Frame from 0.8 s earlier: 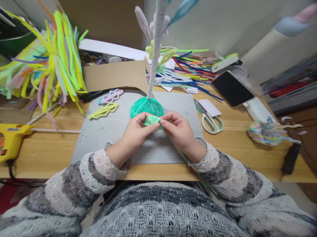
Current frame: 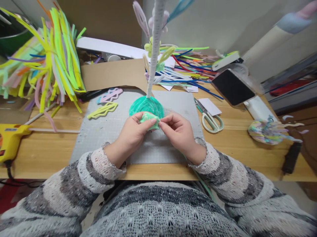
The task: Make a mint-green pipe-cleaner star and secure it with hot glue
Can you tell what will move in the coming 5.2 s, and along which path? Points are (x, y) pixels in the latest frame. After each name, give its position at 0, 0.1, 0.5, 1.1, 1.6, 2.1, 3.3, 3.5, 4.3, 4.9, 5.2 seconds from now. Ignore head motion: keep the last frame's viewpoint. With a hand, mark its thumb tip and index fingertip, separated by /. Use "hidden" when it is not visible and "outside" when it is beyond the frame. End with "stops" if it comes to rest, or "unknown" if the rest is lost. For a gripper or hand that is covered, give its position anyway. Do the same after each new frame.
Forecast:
mint-green pipe-cleaner star: (150, 120) (149, 119) (153, 125) (152, 121) (154, 121) (154, 127) (154, 121) (152, 120) (150, 119) (150, 127) (153, 124)
left hand: (159, 120)/(155, 119) (158, 119)/(154, 119) (162, 130)/(159, 129) (160, 123)/(155, 121) (160, 121)/(156, 119) (160, 127)/(155, 125) (155, 117)/(150, 118) (160, 122)/(155, 117) (159, 120)/(155, 118) (160, 134)/(159, 131) (160, 126)/(156, 124)

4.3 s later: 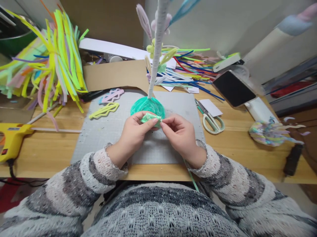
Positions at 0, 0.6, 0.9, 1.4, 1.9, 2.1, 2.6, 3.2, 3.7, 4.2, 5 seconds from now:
mint-green pipe-cleaner star: (152, 119) (151, 128) (154, 125) (153, 123) (157, 125) (157, 126) (155, 128) (156, 120) (157, 119) (155, 121) (153, 120)
left hand: (160, 120)/(156, 119) (161, 135)/(160, 132) (161, 126)/(158, 124) (162, 126)/(154, 123) (160, 122)/(156, 124) (160, 125)/(155, 125) (159, 125)/(156, 125) (159, 118)/(153, 117) (159, 119)/(152, 117) (162, 122)/(157, 118) (161, 120)/(156, 119)
right hand: (160, 124)/(162, 127) (159, 130)/(163, 129) (161, 125)/(162, 124) (160, 124)/(162, 124) (158, 124)/(160, 124) (158, 126)/(159, 125) (157, 125)/(160, 124) (165, 117)/(163, 118) (163, 120)/(161, 119) (161, 122)/(163, 124) (160, 124)/(162, 124)

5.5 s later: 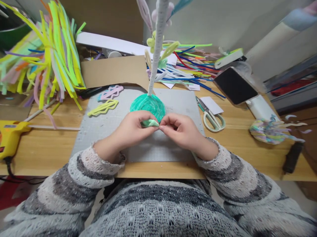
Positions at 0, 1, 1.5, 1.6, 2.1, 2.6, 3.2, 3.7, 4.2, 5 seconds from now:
mint-green pipe-cleaner star: (151, 123) (155, 121) (158, 124) (158, 124) (157, 126) (157, 120) (158, 118) (154, 118) (152, 117) (155, 123)
left hand: (160, 128)/(158, 128) (163, 125)/(153, 123) (161, 120)/(156, 121) (161, 121)/(156, 122) (162, 126)/(160, 123) (158, 115)/(153, 113) (158, 115)/(150, 114) (163, 119)/(159, 117) (160, 118)/(157, 116) (161, 125)/(158, 122)
right hand: (159, 128)/(162, 130) (161, 124)/(161, 123) (159, 121)/(161, 122) (158, 122)/(160, 123) (157, 123)/(162, 124) (164, 118)/(164, 117) (163, 119)/(166, 119) (163, 119)/(163, 121) (163, 123)/(161, 125) (163, 124)/(164, 123)

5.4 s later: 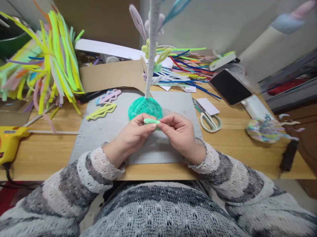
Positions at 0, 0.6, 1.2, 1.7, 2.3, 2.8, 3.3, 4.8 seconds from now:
left hand: (157, 125)/(152, 122) (158, 124)/(153, 122) (155, 118)/(151, 121) (160, 126)/(154, 126) (153, 117)/(147, 118) (156, 120)/(154, 119) (159, 121)/(155, 120) (160, 131)/(156, 129)
right hand: (156, 125)/(160, 125) (158, 120)/(160, 122) (159, 117)/(160, 120) (156, 120)/(161, 123) (159, 122)/(160, 120) (159, 119)/(161, 121) (157, 123)/(161, 123) (156, 126)/(160, 124)

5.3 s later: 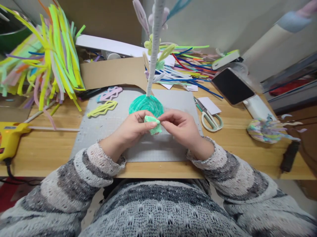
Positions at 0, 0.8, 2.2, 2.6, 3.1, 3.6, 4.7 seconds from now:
left hand: (160, 124)/(154, 122) (160, 123)/(154, 120) (160, 123)/(158, 121) (156, 118)/(152, 114) (156, 121)/(150, 116) (161, 121)/(156, 118) (160, 125)/(155, 122)
right hand: (160, 123)/(159, 122) (158, 123)/(156, 123) (158, 118)/(165, 123) (164, 118)/(163, 119) (161, 124)/(163, 122) stops

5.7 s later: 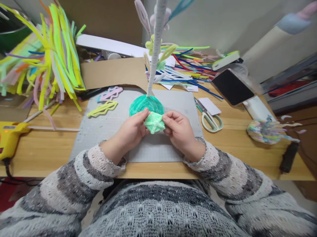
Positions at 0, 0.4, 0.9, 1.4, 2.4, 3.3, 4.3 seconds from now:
left hand: (154, 111)/(156, 117) (150, 108)/(153, 117) (157, 115)/(150, 122) (158, 118)/(154, 120) (156, 119)/(153, 117) (157, 116)/(152, 116) (159, 124)/(156, 124)
right hand: (161, 116)/(164, 121) (162, 116)/(165, 120) (160, 119)/(163, 123) (162, 116)/(164, 121) (160, 127)/(160, 122) stops

